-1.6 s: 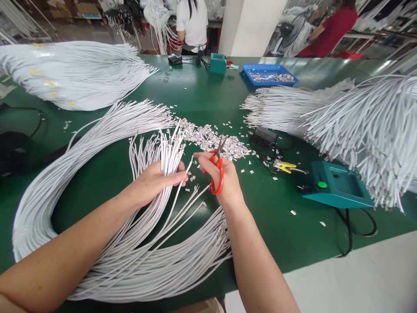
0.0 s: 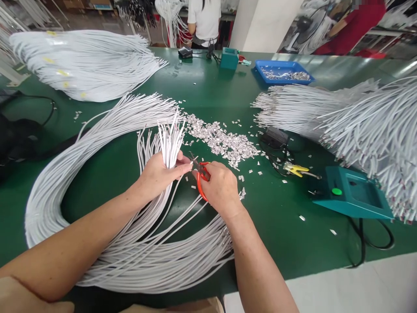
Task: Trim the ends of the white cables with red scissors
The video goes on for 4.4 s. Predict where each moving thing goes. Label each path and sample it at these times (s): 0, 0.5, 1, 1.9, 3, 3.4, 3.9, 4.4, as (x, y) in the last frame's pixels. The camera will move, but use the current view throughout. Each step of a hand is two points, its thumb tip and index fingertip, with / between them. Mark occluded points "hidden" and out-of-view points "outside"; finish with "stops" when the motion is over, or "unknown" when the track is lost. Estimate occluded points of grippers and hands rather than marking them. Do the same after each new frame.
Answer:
red scissors: (201, 175) (200, 176) (200, 176) (219, 169) (230, 166) (225, 167) (214, 170) (214, 174)
long looped bundle of white cables: (160, 193) (160, 193) (159, 192) (164, 197) (169, 197) (171, 198) (162, 193) (161, 192)
left hand: (192, 165)/(184, 163) (191, 169)/(181, 163) (189, 167)/(182, 164) (194, 170)/(182, 170) (200, 172)/(197, 173) (201, 174)/(197, 180) (195, 167)/(184, 164) (192, 165)/(181, 162)
right hand: (198, 171)/(203, 181) (195, 172)/(203, 183) (194, 172)/(203, 183) (197, 165)/(196, 168) (212, 154)/(208, 154) (208, 158)/(207, 162) (198, 164)/(198, 171) (203, 165)/(204, 171)

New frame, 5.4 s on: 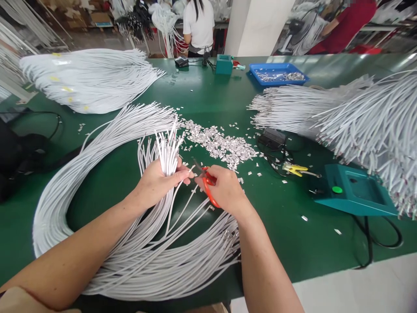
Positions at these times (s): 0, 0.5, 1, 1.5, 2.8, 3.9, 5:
red scissors: (207, 181) (216, 174) (219, 170) (227, 168) (204, 180) (203, 184) (208, 175)
left hand: (191, 171)/(181, 168) (193, 175)/(183, 172) (193, 176)/(183, 170) (193, 175)/(192, 170) (191, 172)/(188, 172) (190, 173)/(178, 172) (192, 176)/(176, 171)
right hand: (198, 178)/(208, 187) (196, 170)/(196, 174) (199, 163)/(198, 166) (211, 158)/(210, 158) (201, 177)/(209, 187) (199, 181)/(209, 191) (191, 170)/(195, 178)

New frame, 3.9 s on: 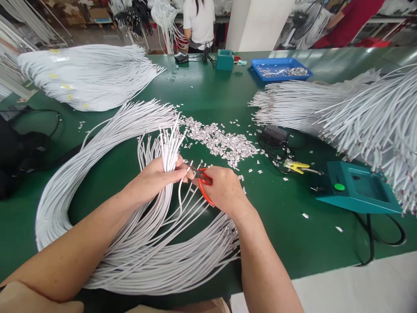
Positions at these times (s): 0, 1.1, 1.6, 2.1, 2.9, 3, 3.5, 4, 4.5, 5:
red scissors: (203, 181) (208, 172) (215, 170) (213, 171) (202, 177) (202, 177) (201, 176) (218, 169) (215, 169) (214, 168)
left hand: (190, 170)/(178, 169) (192, 173)/(176, 168) (194, 174)/(187, 172) unknown
right hand: (199, 178)/(210, 188) (190, 166)/(195, 175) (196, 164)/(196, 168) (194, 164)/(195, 169) (194, 174)/(206, 182) (195, 174)/(207, 184) (194, 174)/(203, 184) (196, 166)/(196, 168) (198, 164)/(194, 163) (196, 166)/(196, 168)

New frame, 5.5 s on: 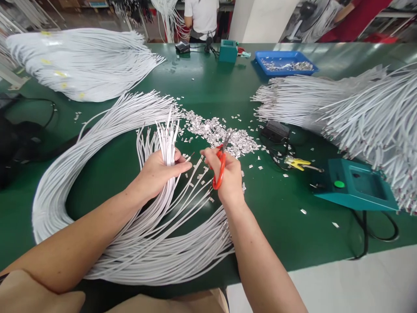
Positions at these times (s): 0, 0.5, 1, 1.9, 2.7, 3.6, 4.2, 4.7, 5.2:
red scissors: (220, 162) (220, 162) (231, 160) (213, 167) (201, 172) (203, 171) (214, 165) stops
left hand: (192, 165)/(177, 164) (193, 166)/(192, 162) (196, 168)/(192, 170) (192, 165)/(183, 157) (192, 164)/(184, 162) stops
right hand: (202, 152)/(202, 161) (207, 153)/(203, 152) (213, 146)/(212, 162) (208, 165)/(210, 171) (200, 170)/(204, 180) (198, 170)/(205, 178) (196, 160)/(192, 158) stops

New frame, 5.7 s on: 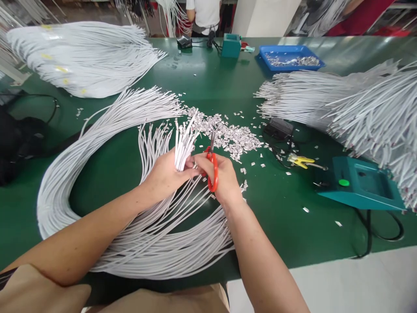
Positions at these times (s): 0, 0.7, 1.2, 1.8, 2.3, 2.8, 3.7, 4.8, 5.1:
red scissors: (212, 163) (216, 161) (213, 161) (214, 161) (201, 167) (201, 167) (200, 168) (215, 162) (219, 158)
long looped bundle of white cables: (171, 193) (165, 189) (166, 189) (164, 186) (162, 184) (163, 183) (162, 184) (163, 185) (165, 185)
left hand: (198, 169)/(189, 165) (195, 164)/(187, 161) (197, 165)/(188, 162) (191, 156)/(180, 157) (189, 154)/(179, 155) (190, 156)/(181, 156) (189, 157)/(183, 153) (191, 159)/(179, 156) (193, 159)/(181, 157)
right hand: (196, 160)/(196, 167) (196, 158)/(194, 157) (198, 160)/(198, 161) (201, 156)/(200, 159) (200, 166)/(207, 175) (196, 166)/(207, 176) (195, 165)/(204, 175) (199, 157)/(199, 160) (205, 149)/(202, 150)

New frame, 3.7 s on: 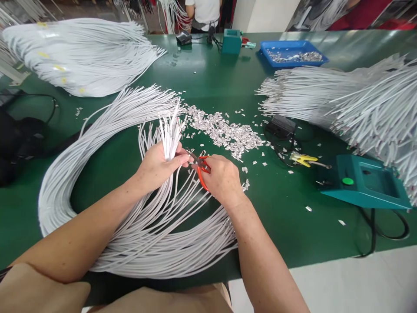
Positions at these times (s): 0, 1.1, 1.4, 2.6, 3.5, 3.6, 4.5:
red scissors: (201, 168) (216, 161) (220, 157) (209, 162) (220, 159) (217, 160) (204, 166)
long looped bundle of white cables: (162, 184) (163, 185) (166, 186) (165, 184) (171, 191) (170, 189) (163, 187)
left hand: (190, 156)/(183, 153) (192, 158)/(180, 155) (194, 158)/(182, 156) (192, 158)/(194, 148) (202, 168)/(194, 164) (201, 164)/(194, 162) (195, 160)/(187, 155)
right hand: (196, 164)/(205, 175) (200, 157)/(200, 160) (206, 148)/(203, 149) (202, 159)/(210, 171) (201, 154)/(199, 157) (199, 155)/(197, 158) (202, 163)/(207, 173)

